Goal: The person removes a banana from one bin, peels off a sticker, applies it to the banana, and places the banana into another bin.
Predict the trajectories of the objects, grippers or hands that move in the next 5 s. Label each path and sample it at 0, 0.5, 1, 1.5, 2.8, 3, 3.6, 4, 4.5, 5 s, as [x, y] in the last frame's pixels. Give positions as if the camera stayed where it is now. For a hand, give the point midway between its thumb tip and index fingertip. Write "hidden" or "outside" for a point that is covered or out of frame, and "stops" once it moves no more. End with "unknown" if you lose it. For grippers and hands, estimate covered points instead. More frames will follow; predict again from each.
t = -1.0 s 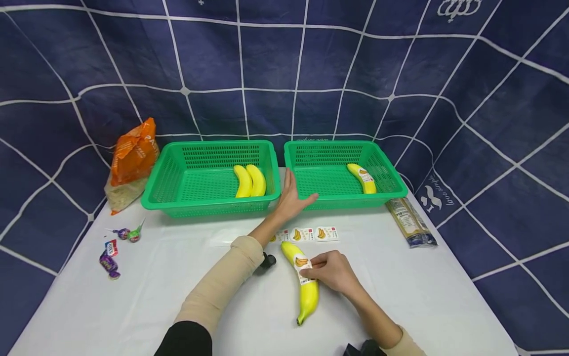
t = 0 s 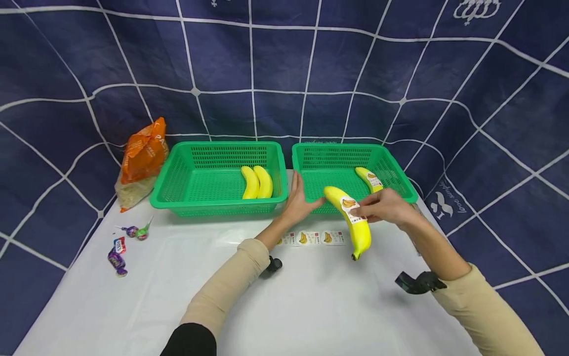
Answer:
yellow banana with label: [356, 220] [362, 179] [361, 166] [358, 164] [355, 176] [355, 176] [354, 176] [357, 177] [360, 185] [360, 185]
right hand: [353, 211] [359, 175] [358, 164] [359, 166] [363, 181] [363, 181] [362, 182] [361, 174] [354, 170] [349, 172]

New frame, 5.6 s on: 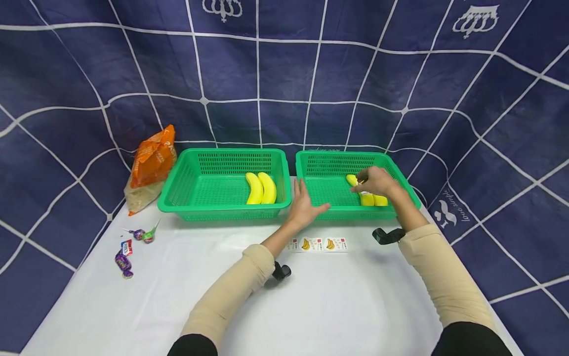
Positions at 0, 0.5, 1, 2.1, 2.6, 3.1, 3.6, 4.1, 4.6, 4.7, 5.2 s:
left hand: [314, 190] [295, 181] [189, 182] [169, 191] unknown
right hand: [353, 184] [354, 190] [355, 195] [339, 204] [309, 189] [273, 175] [249, 164] [246, 175] [251, 181] [250, 182] [247, 188]

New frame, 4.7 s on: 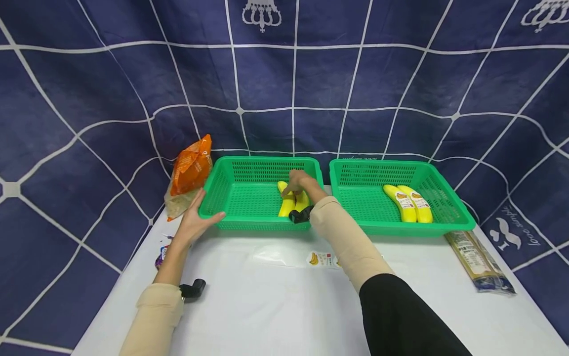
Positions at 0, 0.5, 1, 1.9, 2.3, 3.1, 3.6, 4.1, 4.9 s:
yellow banana: [288, 199] [284, 200] [283, 199] [288, 191] [297, 188] [319, 206] [338, 249] [346, 286] [352, 291]
right hand: [284, 191] [280, 197] [279, 195] [287, 182] [294, 180] [316, 204] [334, 246] [343, 283] [350, 291]

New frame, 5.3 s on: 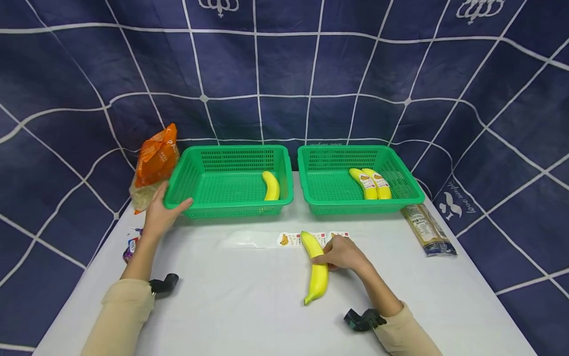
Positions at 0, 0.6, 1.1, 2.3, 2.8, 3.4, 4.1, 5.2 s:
left hand: [169, 189] [221, 214] [269, 245] unknown
right hand: [316, 268] [315, 268] [314, 269] [318, 260] [296, 244] [279, 246] [279, 244] [279, 235]

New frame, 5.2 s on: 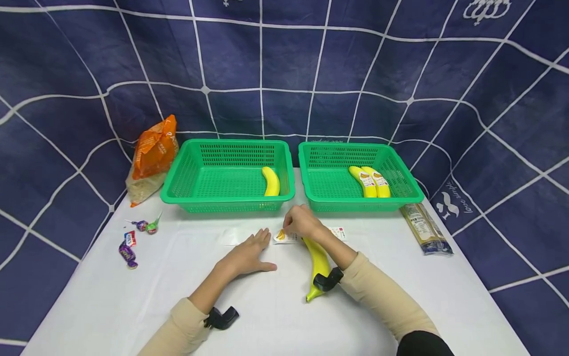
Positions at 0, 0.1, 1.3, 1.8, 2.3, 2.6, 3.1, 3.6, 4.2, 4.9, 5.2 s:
white sticker with banana picture: [284, 235] [285, 236] [308, 237] [317, 239] [321, 242] [322, 243] [322, 248] [321, 254] stops
right hand: [281, 232] [281, 232] [304, 230] [315, 233] [320, 236] [321, 239] [324, 245] [322, 251] stops

